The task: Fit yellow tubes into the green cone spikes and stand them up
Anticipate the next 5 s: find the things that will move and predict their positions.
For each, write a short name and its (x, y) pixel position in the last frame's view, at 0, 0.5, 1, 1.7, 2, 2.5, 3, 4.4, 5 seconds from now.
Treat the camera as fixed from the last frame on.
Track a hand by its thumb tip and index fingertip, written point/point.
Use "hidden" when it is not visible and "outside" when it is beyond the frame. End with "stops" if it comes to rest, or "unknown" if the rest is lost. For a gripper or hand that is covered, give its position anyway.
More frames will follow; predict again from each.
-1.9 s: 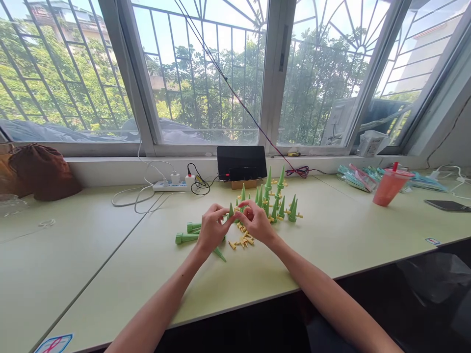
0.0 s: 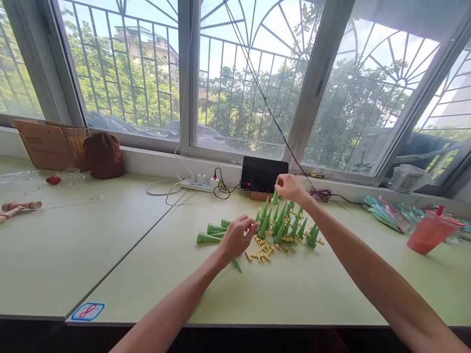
green cone spike with yellow tube: (275, 197) (271, 208) (271, 209) (273, 208) stops
green cone spike: hidden hidden hidden hidden (241, 240) (243, 241) (246, 237) (245, 214) (248, 215)
left hand: (257, 224)/(258, 230) (258, 225)/(258, 230) (258, 225)/(258, 230) (250, 219)/(251, 223) (245, 217)/(246, 219) (246, 233)/(248, 233) (247, 236)/(249, 234) (247, 216)/(246, 207) (251, 215)/(246, 216)
right hand: (278, 186)/(278, 188) (277, 193)/(275, 196) (275, 194)/(274, 197) (260, 209)/(262, 218) (250, 238)/(253, 247) (251, 240)/(249, 245) (251, 238)/(251, 245) (250, 245)/(249, 248) (250, 234)/(254, 244)

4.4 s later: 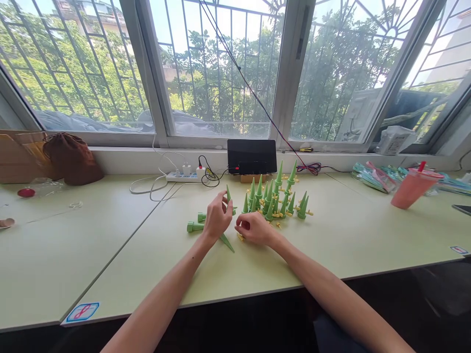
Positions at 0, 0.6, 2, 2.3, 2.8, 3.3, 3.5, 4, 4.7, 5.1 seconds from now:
small yellow tube: hidden hidden hidden hidden hidden hidden (239, 233) (241, 232) (242, 227) (239, 211)
left hand: (232, 201)/(231, 193) (235, 200)/(231, 202) (239, 203)/(233, 211) (239, 203)/(234, 210) (238, 203)/(233, 210) (238, 202)/(233, 210) (238, 202)/(232, 210) (237, 201)/(232, 209) (236, 198)/(235, 204) (234, 197)/(233, 199)
right hand: (238, 228)/(238, 230) (237, 217)/(243, 226) (240, 222)/(240, 226) (240, 224)/(240, 228) (239, 229)/(239, 228) (243, 238)/(239, 234) (241, 237)/(239, 233) (241, 236)/(240, 232) (241, 228)/(240, 229) (243, 214)/(241, 216)

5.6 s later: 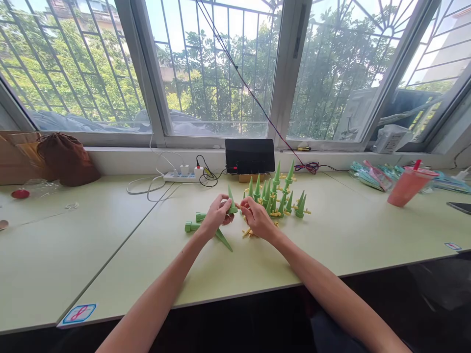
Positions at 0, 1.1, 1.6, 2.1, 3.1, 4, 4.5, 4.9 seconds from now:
left hand: (236, 198)/(231, 202) (240, 204)/(237, 209) (242, 207)/(237, 210) (243, 208)/(240, 208) (240, 203)/(239, 203) (241, 207)/(242, 205) (241, 205)/(242, 205) (240, 203)/(240, 204)

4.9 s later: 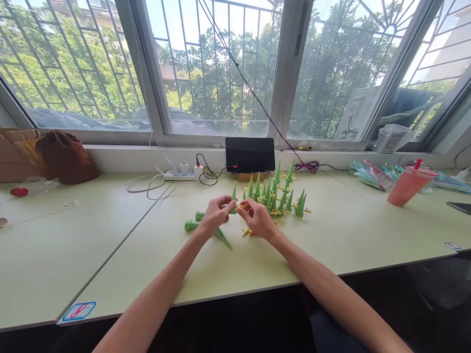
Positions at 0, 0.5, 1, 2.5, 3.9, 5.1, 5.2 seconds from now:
right hand: (238, 209)/(240, 208) (240, 208)/(243, 216) (242, 206)/(248, 218) (243, 208)/(247, 218) (242, 209)/(246, 217) (240, 209)/(241, 212) (240, 209)/(242, 214)

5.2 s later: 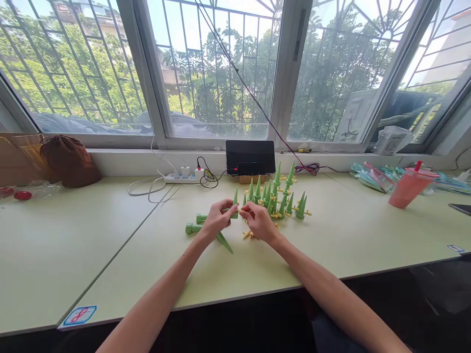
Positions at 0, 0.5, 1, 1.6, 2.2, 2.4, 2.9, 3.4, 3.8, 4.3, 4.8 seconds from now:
green cone spike: (235, 204) (239, 206) (237, 205) (238, 204) (238, 207) (238, 208) (240, 215) (241, 211) (243, 204) (240, 206) (243, 212)
small yellow tube: (239, 210) (244, 209) (242, 207) (245, 205) (244, 207) (243, 207) (245, 207) (246, 206) (250, 203) (246, 204) hidden
left hand: (241, 206)/(239, 208) (244, 211)/(246, 208) (243, 210)/(244, 205) (237, 199)/(235, 205) (240, 203)/(238, 208) (239, 203)/(239, 204) (243, 208)/(242, 203) (244, 211)/(244, 202) (242, 206)/(237, 206) (238, 199)/(244, 221) (243, 207)/(241, 217)
right hand: (242, 211)/(243, 216) (245, 207)/(250, 218) (244, 207)/(247, 216) (247, 205)/(246, 211) (246, 207)/(246, 212) (245, 207)/(246, 213) (247, 205)/(249, 215) (248, 204)/(251, 216) (253, 200)/(254, 212) (250, 203)/(248, 212) (249, 203)/(250, 214)

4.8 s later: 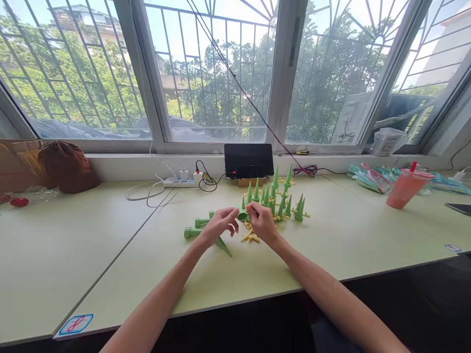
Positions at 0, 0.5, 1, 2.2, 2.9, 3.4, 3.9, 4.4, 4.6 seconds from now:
green cone spike: (242, 216) (241, 208) (242, 207) (243, 215) (241, 211) (242, 207) (240, 213) (240, 206) (240, 207)
left hand: (242, 210)/(240, 221) (244, 218)/(247, 212) (243, 213)/(245, 204) (242, 212)/(241, 223) (242, 214)/(244, 209) (241, 208)/(240, 217) (239, 204)/(243, 223) (245, 217)/(242, 219) (245, 218)/(244, 218)

